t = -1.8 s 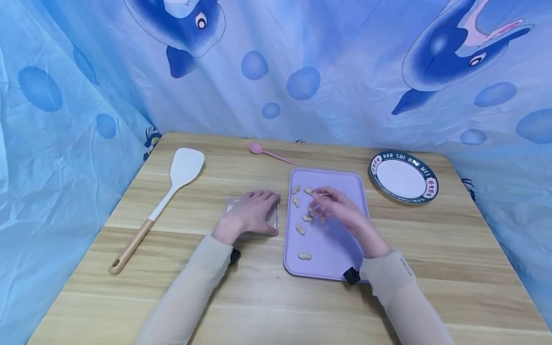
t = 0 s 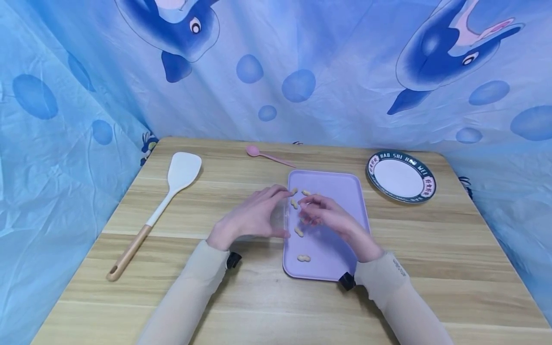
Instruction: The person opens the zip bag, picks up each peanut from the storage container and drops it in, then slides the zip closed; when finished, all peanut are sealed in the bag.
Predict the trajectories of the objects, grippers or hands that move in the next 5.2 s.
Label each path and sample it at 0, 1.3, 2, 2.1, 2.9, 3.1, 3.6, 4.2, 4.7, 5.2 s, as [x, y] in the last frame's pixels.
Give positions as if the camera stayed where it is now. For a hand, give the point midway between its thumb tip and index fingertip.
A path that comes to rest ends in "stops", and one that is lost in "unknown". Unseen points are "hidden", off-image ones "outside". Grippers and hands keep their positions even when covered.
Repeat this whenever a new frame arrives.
clear plastic zip bag: [263, 218] [273, 228] [276, 221] [276, 222] [270, 230] stops
left hand: [287, 216] [294, 220] [280, 209] [283, 213] [287, 222] [286, 222] [281, 223] [282, 226] [285, 223] [277, 220]
right hand: [297, 206] [288, 221] [291, 217] [291, 217] [283, 224] [283, 224] [284, 224] [284, 224] [286, 224] [291, 221]

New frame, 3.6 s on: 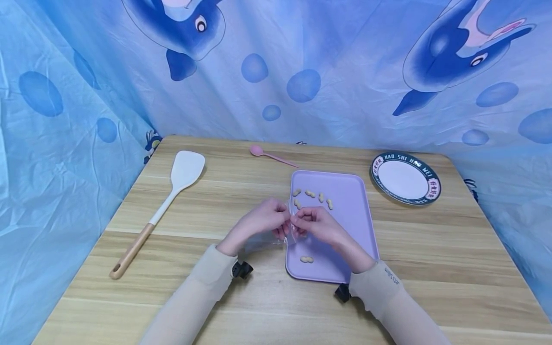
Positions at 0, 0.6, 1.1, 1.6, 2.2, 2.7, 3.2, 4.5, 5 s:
clear plastic zip bag: [272, 232] [271, 233] [272, 234] [275, 231] [274, 231] [274, 232] [274, 232] [280, 222] [283, 223]
left hand: [284, 224] [286, 227] [289, 224] [281, 221] [269, 223] [265, 225] [266, 224] [293, 218] [293, 221]
right hand: [287, 224] [288, 225] [290, 225] [295, 222] [297, 224] [300, 225] stops

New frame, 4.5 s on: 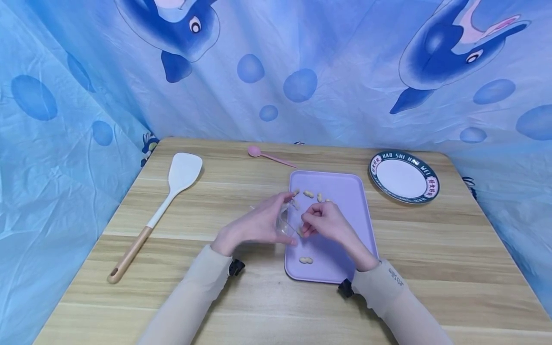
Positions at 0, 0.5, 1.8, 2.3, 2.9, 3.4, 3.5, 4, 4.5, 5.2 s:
peanut in shell: [327, 203] [327, 203] [327, 203] [327, 203] [327, 203] [328, 202] [329, 201] [321, 199] [302, 206] [290, 216]
right hand: [299, 222] [299, 222] [326, 197] [327, 200] [324, 207] [325, 207] [326, 206] [318, 203] [298, 211] [288, 218]

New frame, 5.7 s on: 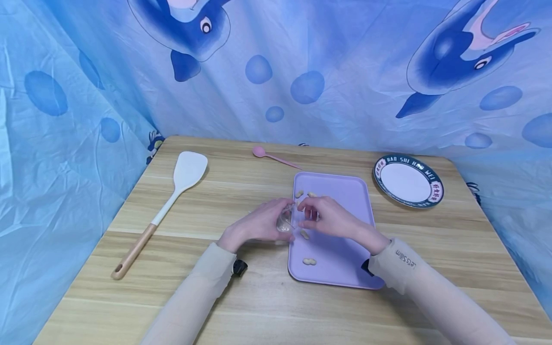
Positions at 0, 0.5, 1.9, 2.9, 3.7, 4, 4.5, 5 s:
peanut in shell: hidden hidden [327, 222] [326, 215] [303, 217] [300, 219] hidden hidden
right hand: [294, 220] [303, 213] [323, 227] [320, 218] [297, 220] [293, 222] stops

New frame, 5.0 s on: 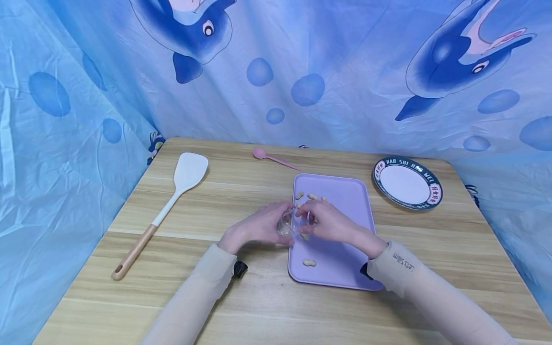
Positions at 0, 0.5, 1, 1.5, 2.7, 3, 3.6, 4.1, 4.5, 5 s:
peanut in shell: [324, 198] [324, 198] [324, 198] [324, 200] [326, 199] [327, 197] [316, 204] [305, 217] [300, 221] hidden
right hand: [292, 225] [299, 217] [317, 198] [320, 202] [321, 203] [322, 200] [311, 207] [299, 220] [293, 226] [293, 226]

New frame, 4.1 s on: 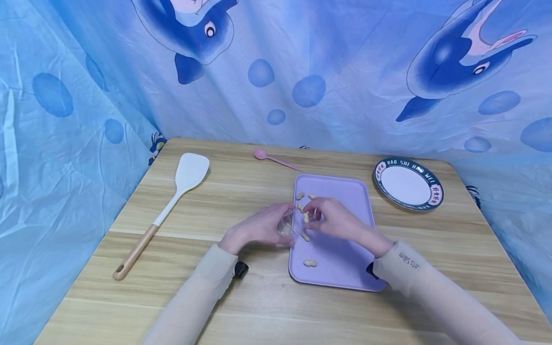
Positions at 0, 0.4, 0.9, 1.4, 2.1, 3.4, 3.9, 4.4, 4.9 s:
right hand: [300, 221] [294, 226] [294, 226] [294, 227] [302, 216] [307, 200] [308, 200] [311, 200] [304, 210]

